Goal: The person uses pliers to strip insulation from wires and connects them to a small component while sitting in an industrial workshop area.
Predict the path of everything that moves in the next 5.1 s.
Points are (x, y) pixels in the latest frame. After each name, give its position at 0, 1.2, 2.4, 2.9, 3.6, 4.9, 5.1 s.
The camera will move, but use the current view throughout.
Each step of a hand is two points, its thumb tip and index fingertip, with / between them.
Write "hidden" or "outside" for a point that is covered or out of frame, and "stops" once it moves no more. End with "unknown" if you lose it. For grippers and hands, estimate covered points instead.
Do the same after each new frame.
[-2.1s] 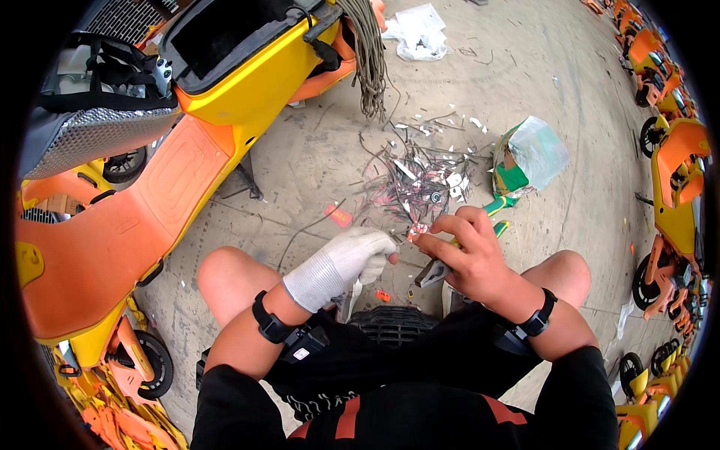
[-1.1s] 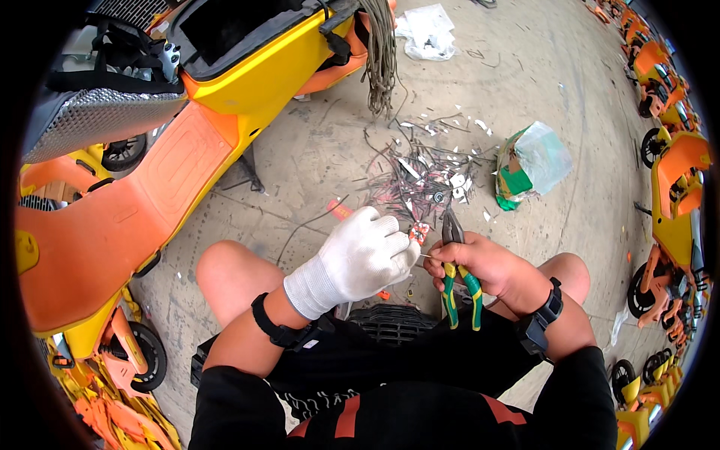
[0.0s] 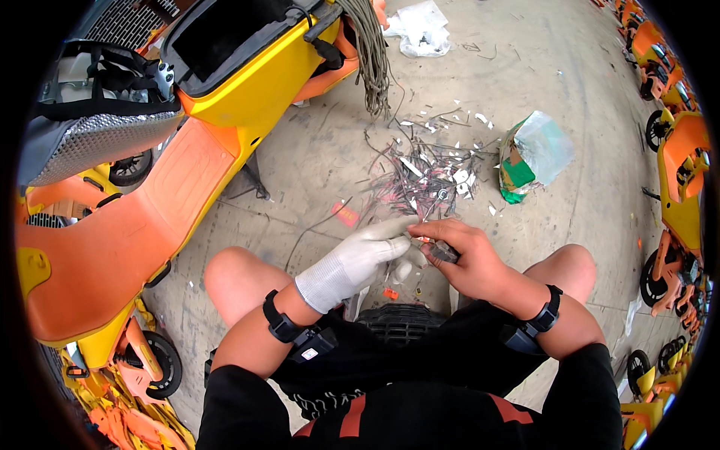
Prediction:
green and yellow pliers: (446, 252) (461, 234) (442, 200) (424, 226) (422, 232) (424, 237) (425, 238)
thin piece of wire: (411, 235) (407, 220) (380, 200) (397, 204) (403, 222) (404, 231) (404, 231)
left hand: (406, 239)/(419, 223) (398, 223)/(407, 231) (371, 197)/(380, 201) (389, 202)/(397, 208) (394, 220)/(400, 226) stops
right hand: (431, 256)/(415, 230) (436, 230)/(427, 206) (447, 258)/(425, 201) (445, 271)/(421, 224) (440, 273)/(419, 225) (437, 279)/(411, 236) (439, 284)/(411, 241)

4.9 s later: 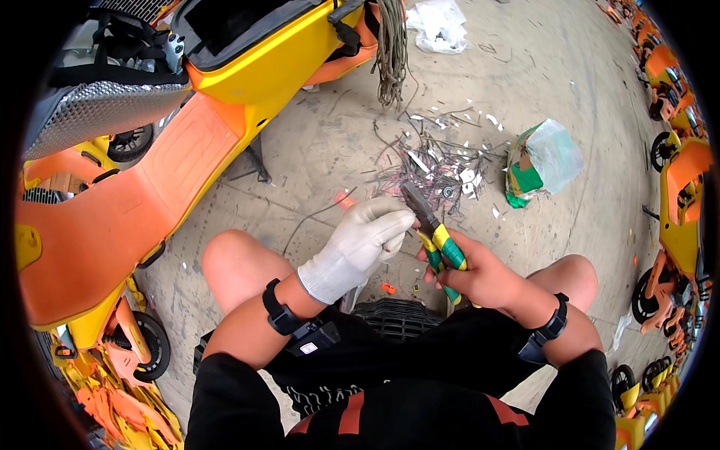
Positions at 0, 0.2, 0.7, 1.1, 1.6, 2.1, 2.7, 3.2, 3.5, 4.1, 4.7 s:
thin piece of wire: (416, 228) (417, 228) (417, 228) (415, 230) (415, 229) (413, 212) (420, 214) (415, 216) stops
left hand: (408, 215)/(413, 224) (408, 217)/(414, 228) (403, 220)/(413, 231) (404, 222)/(414, 230) (404, 227)/(412, 236) (395, 206)/(413, 214) (415, 217)/(413, 217) (408, 213)/(412, 220) stops
right hand: (444, 279)/(421, 234) (446, 284)/(421, 239) (454, 292)/(420, 253) (446, 284)/(420, 244) (451, 292)/(422, 255) (455, 271)/(431, 225) (453, 267)/(443, 216) (440, 272)/(427, 226) (438, 278)/(420, 232) (443, 279)/(422, 235) (445, 264)/(434, 218)

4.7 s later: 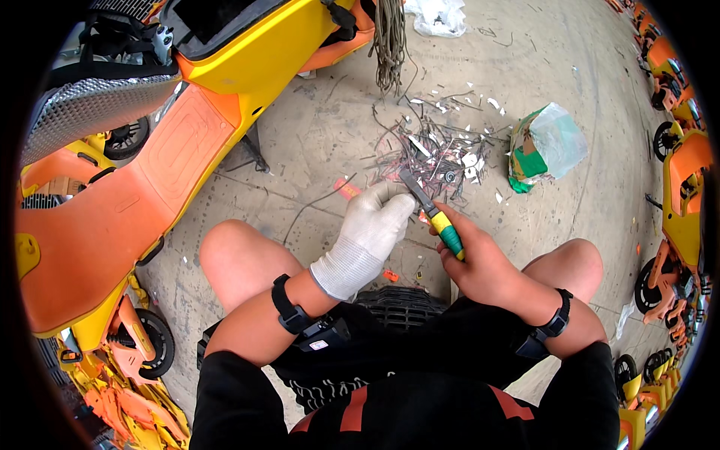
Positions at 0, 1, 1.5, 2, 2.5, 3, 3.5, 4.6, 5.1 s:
green and yellow pliers: (435, 216) (435, 220) (437, 221) (439, 216) (446, 211) (448, 259) (428, 287) (426, 297) (426, 297)
thin piece of wire: (417, 207) (415, 210) (413, 212) (413, 211) (384, 170) (397, 171) (418, 178) (419, 205) (428, 216)
left hand: (409, 201)/(414, 206) (406, 197)/(412, 200) (405, 197)/(405, 200) (404, 194)/(407, 194) (375, 169)/(376, 165) (391, 170)/(392, 171) (413, 180)/(415, 187) (411, 209)/(407, 210) (419, 219)/(416, 220)
right hand: (449, 252)/(437, 204) (444, 267)/(425, 219) (449, 270)/(425, 228) (454, 263)/(432, 206) (446, 236)/(438, 204) (436, 267)/(442, 270) (426, 302)/(433, 309) (447, 209)/(441, 186) (443, 223)/(438, 216)

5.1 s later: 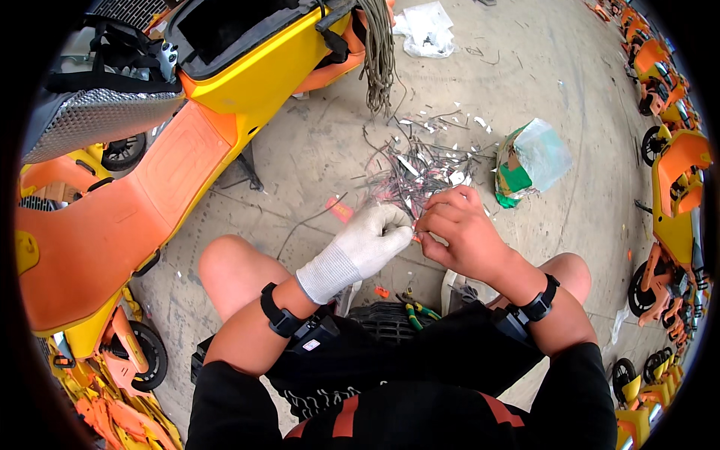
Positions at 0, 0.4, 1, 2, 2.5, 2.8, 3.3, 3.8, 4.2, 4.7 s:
thin piece of wire: (414, 231) (418, 226) (417, 223) (415, 180) (396, 196) (409, 200) (415, 207) (401, 207) (410, 218) (417, 225)
left hand: (406, 233)/(403, 235) (407, 229)/(403, 229) (395, 221)/(392, 220) (363, 193)/(362, 193) (374, 200)/(375, 202) (381, 206)/(382, 208) (386, 210)/(388, 209) (382, 208)/(383, 211) (390, 219)/(393, 219) (389, 228)/(393, 222)
right hand: (429, 237)/(423, 230) (436, 232)/(434, 229) (446, 230)/(446, 228) (472, 184)/(475, 180) (445, 220)/(441, 172) (442, 212)/(442, 196) (448, 212)/(449, 206) (434, 225)/(431, 192) (440, 217)/(434, 207) (436, 217)/(440, 237)

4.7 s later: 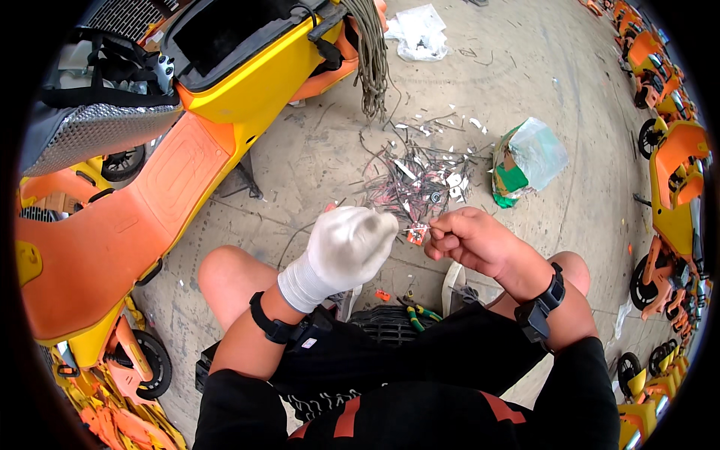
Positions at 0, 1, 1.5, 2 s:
right hand: (432, 220)/(436, 240) (429, 230)/(424, 227) (427, 229)/(424, 249) (421, 248)/(416, 214)

